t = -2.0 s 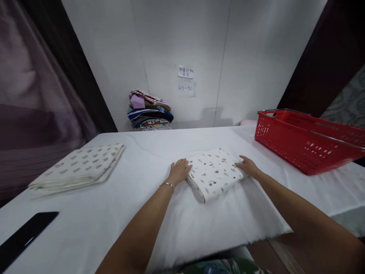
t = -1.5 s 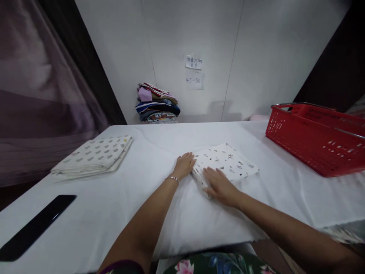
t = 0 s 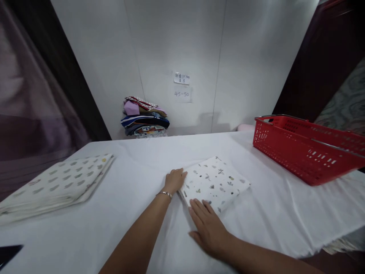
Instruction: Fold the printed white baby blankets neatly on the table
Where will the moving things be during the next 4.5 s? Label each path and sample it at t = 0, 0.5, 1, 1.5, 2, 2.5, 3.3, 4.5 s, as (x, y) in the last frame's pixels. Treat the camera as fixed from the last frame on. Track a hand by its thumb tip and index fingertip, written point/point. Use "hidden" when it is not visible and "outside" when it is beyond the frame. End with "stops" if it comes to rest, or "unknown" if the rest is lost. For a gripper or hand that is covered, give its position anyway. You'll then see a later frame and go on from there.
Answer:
white blanket with small mixed prints: (213, 185) (211, 184) (209, 189) (209, 189) (210, 192) (209, 190) (208, 190) (208, 186)
left hand: (186, 172)/(185, 173) (183, 168)/(181, 175) (182, 169)/(181, 176) (181, 183)/(179, 191) stops
right hand: (192, 233)/(188, 211) (203, 236)/(193, 213) (239, 183)/(244, 175) (220, 163)/(218, 156) (190, 163)/(193, 157) (186, 165)/(188, 159) (186, 165)/(188, 158) (225, 172)/(230, 166)

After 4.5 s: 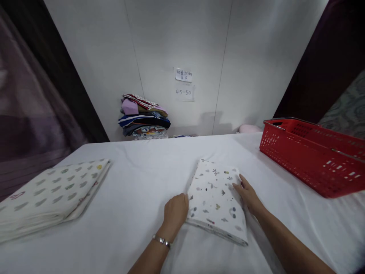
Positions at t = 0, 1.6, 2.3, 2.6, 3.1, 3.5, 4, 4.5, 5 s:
white blanket with small mixed prints: (216, 198) (231, 199) (231, 198) (230, 197) (228, 198) (233, 193) stops
left hand: (186, 195)/(185, 204) (210, 187)/(205, 196) (211, 188)/(203, 189) (211, 185)/(208, 192) (208, 184)/(206, 188) (214, 186)/(213, 190) (213, 181)/(211, 186) (213, 181)/(210, 182) (208, 174)/(214, 183)

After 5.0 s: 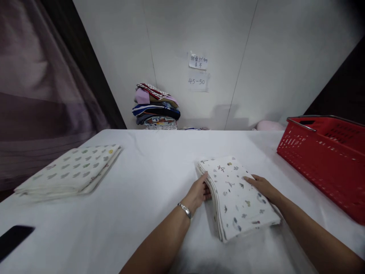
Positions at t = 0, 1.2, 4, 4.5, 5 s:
white blanket with small mixed prints: (237, 196) (226, 194) hidden hidden hidden
cream mushroom-print blanket: (74, 169) (74, 169) (74, 169) (77, 172) (151, 180)
left hand: (208, 172)/(214, 182) (220, 178)/(217, 175) (92, 205)/(94, 203) (85, 194)/(86, 181) (167, 204)/(170, 198)
right hand: (244, 177)/(244, 179) (216, 198)/(220, 171) unknown

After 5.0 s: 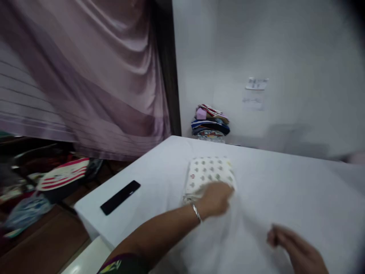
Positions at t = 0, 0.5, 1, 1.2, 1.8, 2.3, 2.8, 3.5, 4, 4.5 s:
cream mushroom-print blanket: (209, 177) (316, 272) (293, 262) (299, 257) (274, 229) (260, 181) (251, 186) (251, 189) (258, 181) (254, 225)
left hand: (222, 202)/(225, 199) (239, 250)/(258, 259) (224, 232)/(221, 212) (236, 225)/(230, 206) (203, 185)/(201, 178) (200, 147)/(197, 142) (200, 178)/(195, 172) (224, 168)/(226, 163) (215, 181)/(222, 182) (207, 267)/(215, 270)
right hand: (295, 233)/(290, 227) outside outside/(246, 241) (255, 260)/(243, 238) outside outside (341, 224)/(344, 218) (301, 187)/(294, 178) (354, 234)/(342, 223) outside

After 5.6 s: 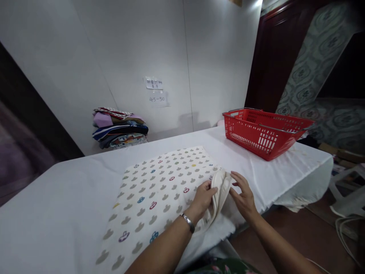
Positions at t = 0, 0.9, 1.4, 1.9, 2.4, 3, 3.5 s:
cream mushroom-print blanket: (163, 198) (164, 192) (163, 191) (170, 174) (166, 184) (162, 187) (162, 187)
left hand: (219, 190)/(220, 185) (225, 189)/(224, 190) (221, 189)/(219, 191) (222, 189)/(219, 191) (221, 189)/(218, 190) (221, 192)/(217, 191) (221, 193)/(219, 194)
right hand: (230, 187)/(231, 176) (227, 183)/(227, 173) (226, 183)/(226, 173) (223, 182)/(222, 172) (222, 183)/(222, 172) (222, 185)/(222, 173) (221, 186)/(223, 174)

